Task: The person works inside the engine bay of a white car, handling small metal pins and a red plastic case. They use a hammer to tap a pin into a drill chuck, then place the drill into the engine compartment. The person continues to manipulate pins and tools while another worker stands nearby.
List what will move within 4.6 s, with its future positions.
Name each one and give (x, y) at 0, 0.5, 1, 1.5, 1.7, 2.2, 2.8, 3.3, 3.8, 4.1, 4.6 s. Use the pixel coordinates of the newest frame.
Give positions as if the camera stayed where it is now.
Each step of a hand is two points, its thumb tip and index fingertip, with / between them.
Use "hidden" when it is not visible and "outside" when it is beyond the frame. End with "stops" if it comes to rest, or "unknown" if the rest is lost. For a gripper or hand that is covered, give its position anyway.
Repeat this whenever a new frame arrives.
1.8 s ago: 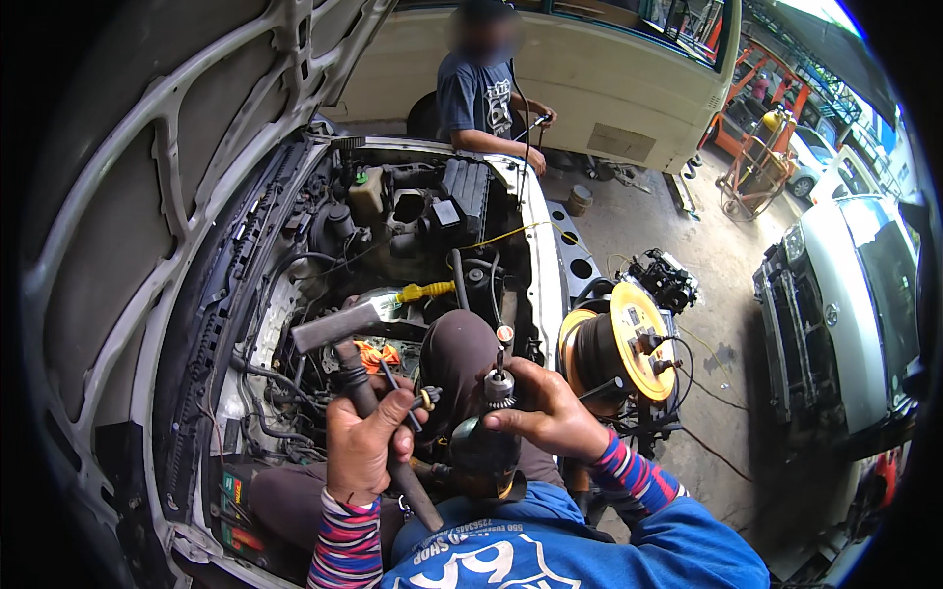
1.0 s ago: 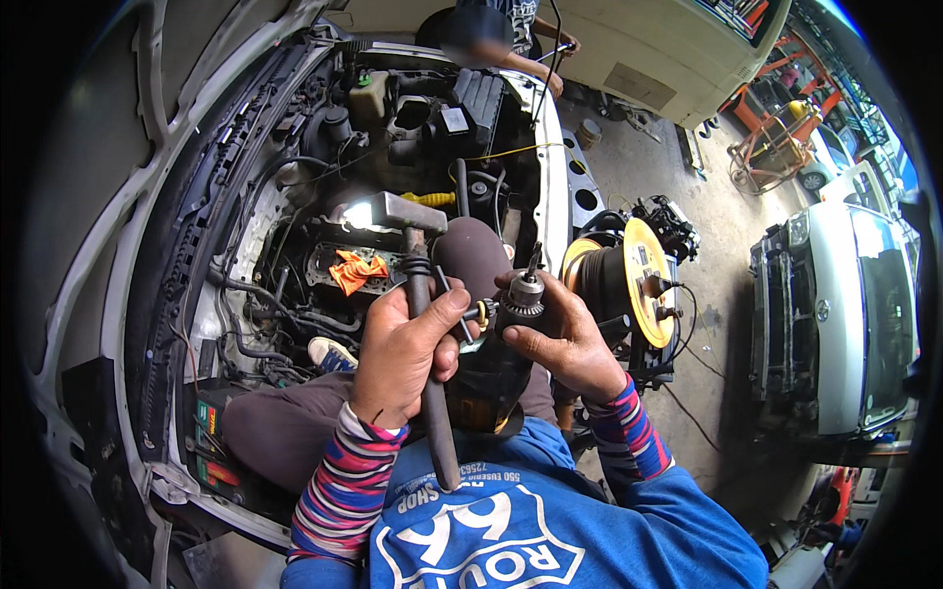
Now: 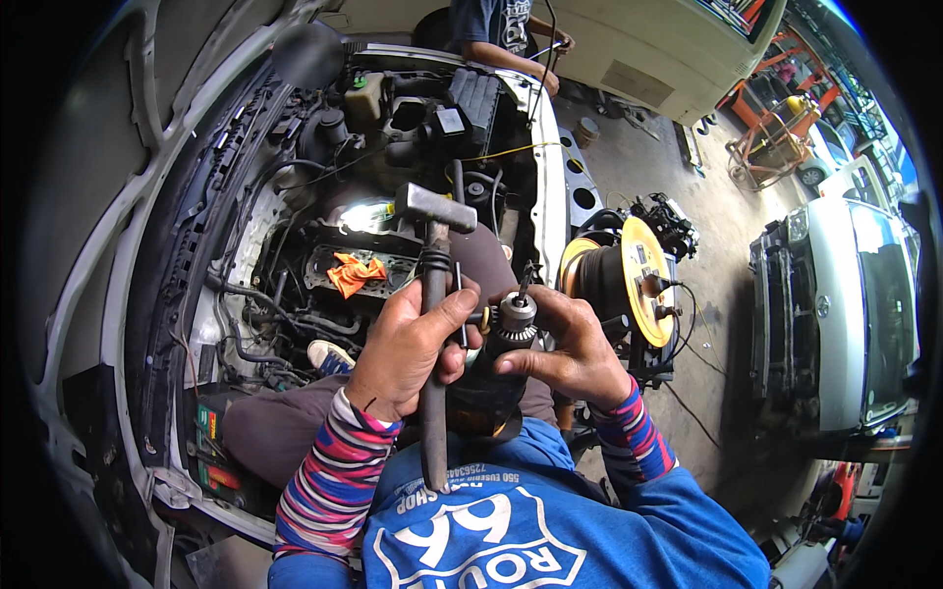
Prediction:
metal hammer: (435, 289) (420, 285) (393, 371) (393, 398) (417, 366) (390, 371) (373, 404) (427, 363) (424, 381) (423, 361) (401, 298)
black and yellow power drill: (488, 384) (494, 373) (493, 372) (495, 370) (497, 368) (498, 371) (493, 367) (494, 365) (492, 369) (489, 366) (484, 386)
T-handle chuck key: (471, 317) (457, 283) (466, 277) (474, 280) (481, 278) (484, 273) (477, 277) (483, 267) (477, 271) (478, 266) (447, 303)
left hand: (471, 292)/(468, 293) (444, 295)/(445, 301) (415, 388)/(416, 414) (426, 402)/(429, 390) (434, 398)/(427, 369) (409, 401)/(407, 383) (414, 421)/(406, 396) (431, 390)/(414, 389) (433, 410)/(417, 401) (435, 379)/(414, 384) (447, 307)/(444, 316)
right hand: (498, 372)/(503, 304) (464, 288)/(445, 275) (475, 270)/(461, 280) (488, 277)/(464, 277) (493, 278)/(467, 276) (503, 272)/(475, 266) (493, 278)/(466, 273) (494, 281)/(465, 272) (490, 278)/(466, 268) (489, 276)/(465, 266) (468, 309)/(455, 295)

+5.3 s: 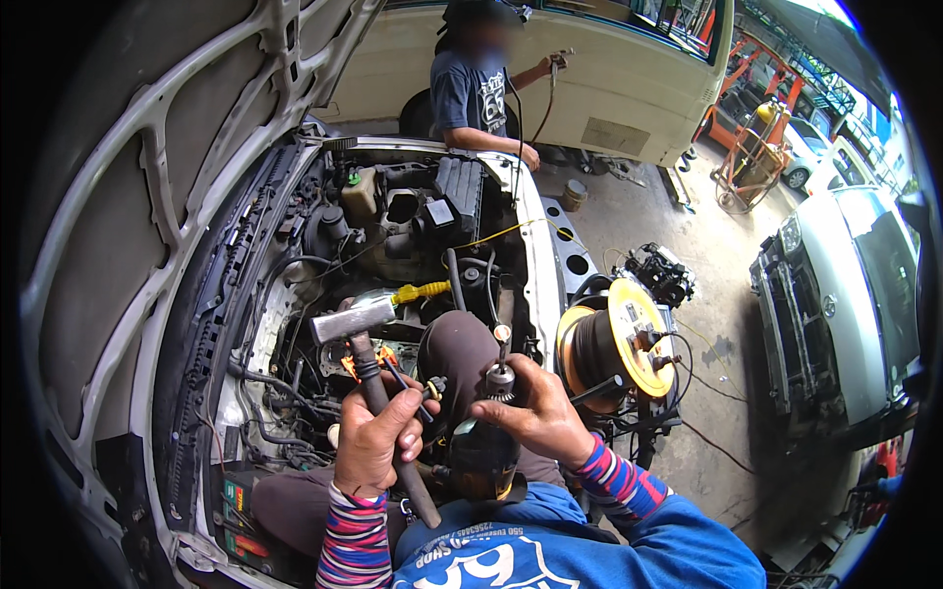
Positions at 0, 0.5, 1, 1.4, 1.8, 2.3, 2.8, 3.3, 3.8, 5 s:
metal hammer: (371, 380) (386, 392) (393, 392) (415, 382) (421, 385) (420, 383) (442, 377) (419, 422) (447, 436) (375, 435)
T-handle chuck key: (418, 392) (434, 404) (444, 408) (461, 395) (466, 391) (461, 391) (464, 373) (472, 364) (470, 366) (465, 372)
left hand: (412, 390)/(411, 389) (426, 396)/(427, 398) (436, 398)/(437, 402) (456, 384)/(455, 394) (457, 381)/(455, 390) (453, 377)/(454, 390) (473, 384)/(467, 405) (440, 438)/(432, 424) (453, 464)/(443, 442) (401, 461)/(404, 465)
right hand: (477, 413)/(488, 375) (503, 380)/(494, 361) (508, 376)/(496, 359) (511, 404)/(501, 354) (493, 421)/(504, 372) (488, 428)/(499, 378) (478, 371)/(456, 358) (484, 355)/(463, 357) (478, 358)/(460, 363) (478, 369)/(456, 366)

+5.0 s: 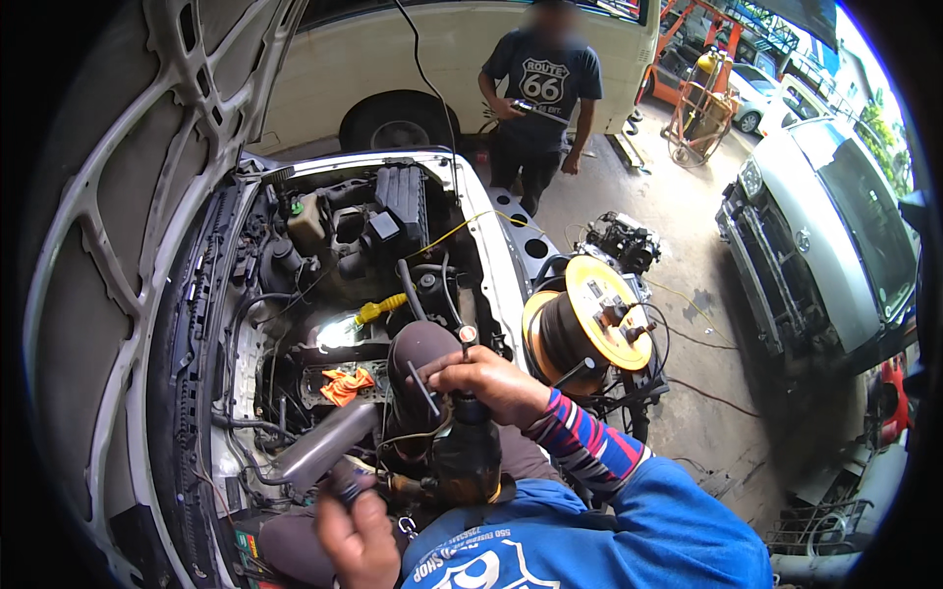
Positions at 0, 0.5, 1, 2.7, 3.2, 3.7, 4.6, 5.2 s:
metal hammer: (340, 470) (397, 453) (390, 442) (377, 424) (390, 419) (385, 429) (378, 457) (359, 480)
black and yellow power drill: (467, 455) (467, 455) (472, 453) (459, 475) (473, 471) (471, 457) stops
T-handle chuck key: (424, 387) (421, 379) (440, 381) (397, 418) (417, 418) (431, 388) (439, 380) (436, 380)
left hand: (368, 491)/(375, 493) (409, 475)/(411, 468) (401, 455)/(414, 460) (403, 431)/(405, 444) (416, 423)/(419, 435) (404, 444)/(408, 446) (393, 483)/(395, 480) (378, 499)/(381, 486)
right hand: (436, 382)/(415, 383) (436, 380)/(417, 381) (453, 373)/(430, 372) (406, 414)/(395, 411) (427, 412)/(406, 414) (434, 382)/(418, 380) (450, 375)/(429, 372) (450, 373)/(430, 369)

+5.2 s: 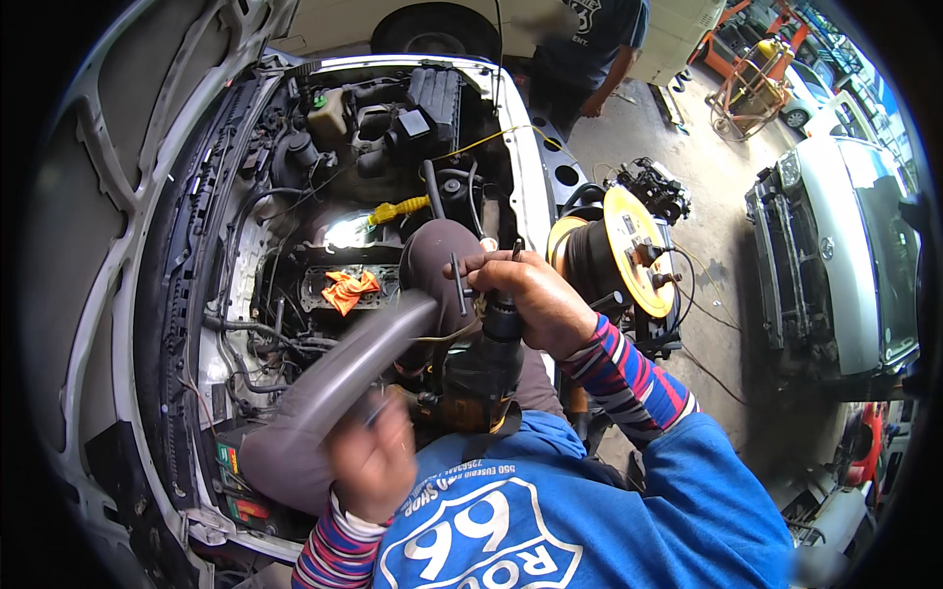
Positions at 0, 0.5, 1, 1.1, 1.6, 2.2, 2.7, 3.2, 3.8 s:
metal hammer: (358, 395) (412, 367) (286, 436) (259, 447) (267, 543) (240, 492) (239, 480) (238, 502) (238, 502)
black and yellow power drill: (482, 375) (479, 374) (502, 359) (504, 357) (509, 343) (506, 348) (504, 353) (451, 399) (464, 390)
T-handle chuck key: (460, 284) (486, 281) (524, 241) (523, 236) (519, 217) (519, 228) (485, 263) (436, 315) (300, 365)
left hand: (379, 421)/(383, 404) (421, 394)/(409, 388) (303, 451)/(286, 449) (280, 462)/(269, 465) (277, 537)/(271, 538) (253, 495)/(245, 495) (251, 492)/(247, 496) (382, 365)/(392, 367) (308, 361)/(315, 384)
right hand: (477, 278)/(453, 271) (495, 269)/(467, 264) (529, 225)/(503, 227) (534, 223)/(513, 231) (533, 211)/(518, 227) (535, 219)/(523, 240) (524, 227)/(514, 237) (452, 298)/(434, 292) (515, 325)/(504, 292)

